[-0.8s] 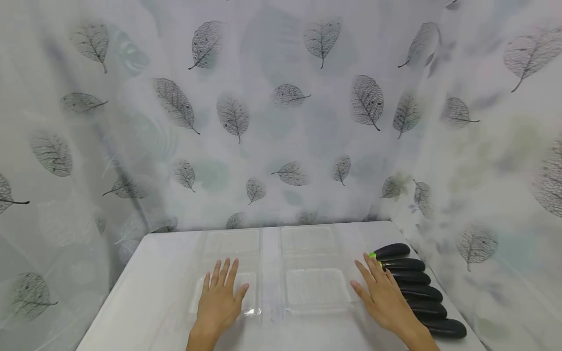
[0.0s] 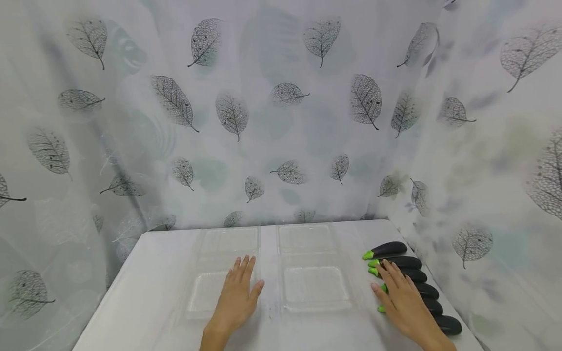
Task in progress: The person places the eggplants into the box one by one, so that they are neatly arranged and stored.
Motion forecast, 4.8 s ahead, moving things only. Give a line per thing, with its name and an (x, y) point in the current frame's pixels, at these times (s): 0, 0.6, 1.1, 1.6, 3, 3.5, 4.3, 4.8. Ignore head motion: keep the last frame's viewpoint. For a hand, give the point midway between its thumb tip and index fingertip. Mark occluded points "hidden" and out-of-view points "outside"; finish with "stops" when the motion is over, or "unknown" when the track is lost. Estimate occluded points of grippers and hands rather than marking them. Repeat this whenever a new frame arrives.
dark purple eggplant with green stem: (431, 324) (431, 324) (431, 324) (431, 324) (422, 328) (420, 321) (399, 297) (384, 289)
left hand: (260, 270) (275, 270) (283, 273) (283, 276) stops
right hand: (376, 275) (395, 288) (411, 298) (424, 319) (429, 336) (422, 329) (402, 298) (388, 290)

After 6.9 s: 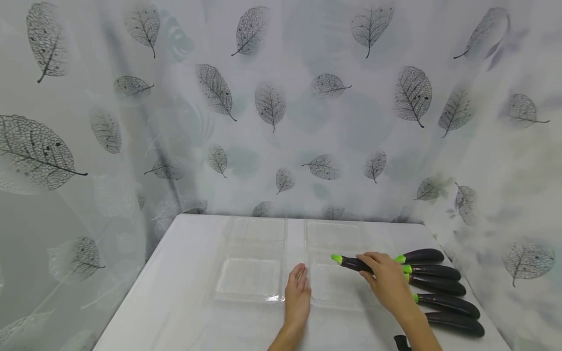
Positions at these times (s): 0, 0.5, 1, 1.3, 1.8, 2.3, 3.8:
dark purple eggplant with green stem: (358, 264) (348, 263) (341, 265) stops
right hand: (361, 265) (351, 264) (344, 265) (344, 265) (344, 268) (351, 266) (402, 282)

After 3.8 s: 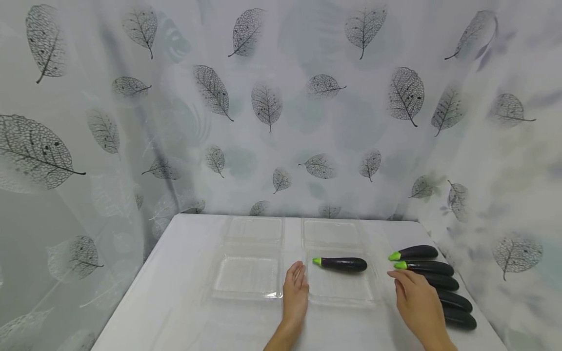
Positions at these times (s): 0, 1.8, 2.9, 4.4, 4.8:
dark purple eggplant with green stem: (444, 316) (444, 316) (438, 314) (415, 289) (405, 285)
right hand: (396, 278) (443, 321) (443, 323) (418, 290) (409, 286)

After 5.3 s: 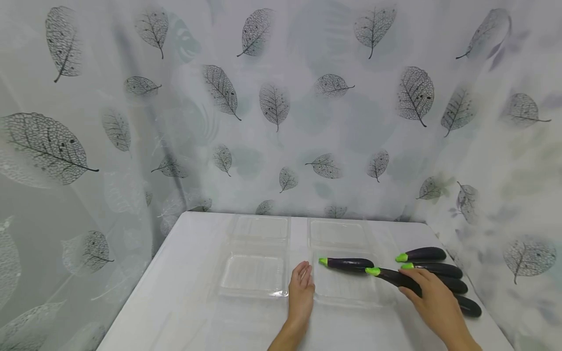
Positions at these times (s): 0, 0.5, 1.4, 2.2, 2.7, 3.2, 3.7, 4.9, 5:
dark purple eggplant with green stem: (399, 279) (386, 272) (365, 266) (351, 270) (349, 272) (349, 274) stops
right hand: (403, 282) (389, 276) (370, 268) (358, 272) (356, 274) (355, 275) (356, 275) (372, 270) (374, 270)

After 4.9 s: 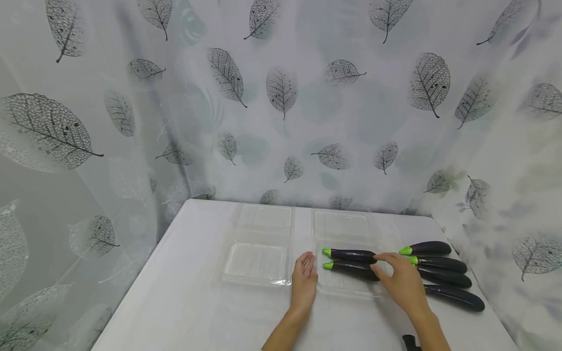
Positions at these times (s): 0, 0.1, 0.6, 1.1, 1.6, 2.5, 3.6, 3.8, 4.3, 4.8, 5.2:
dark purple eggplant with green stem: (449, 295) (449, 295) (449, 295) (449, 295) (449, 295) (448, 296) (447, 293) (445, 290) (433, 285) (420, 279) (407, 274)
right hand: (376, 263) (379, 263) (394, 267) (410, 273) (429, 285) (451, 301) (450, 294) (446, 292) (436, 286) (423, 280) (409, 277)

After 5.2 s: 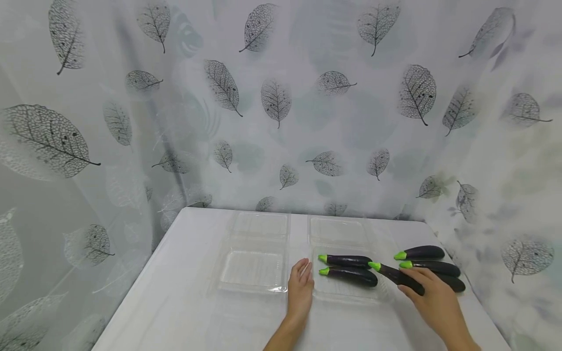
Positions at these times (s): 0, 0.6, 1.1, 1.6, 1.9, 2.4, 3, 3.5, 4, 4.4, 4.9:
dark purple eggplant with green stem: (400, 278) (382, 271) (368, 269) (356, 275) (352, 280) (351, 286) stops
left hand: (311, 268) (312, 267) (311, 267) (311, 267) (311, 267) (311, 267) (312, 270) (314, 261) (305, 243) (303, 238) (307, 236)
right hand: (403, 280) (383, 273) (371, 271) (358, 275) (355, 281) (354, 287) (352, 281) (368, 262) (377, 247) (381, 242) (377, 243)

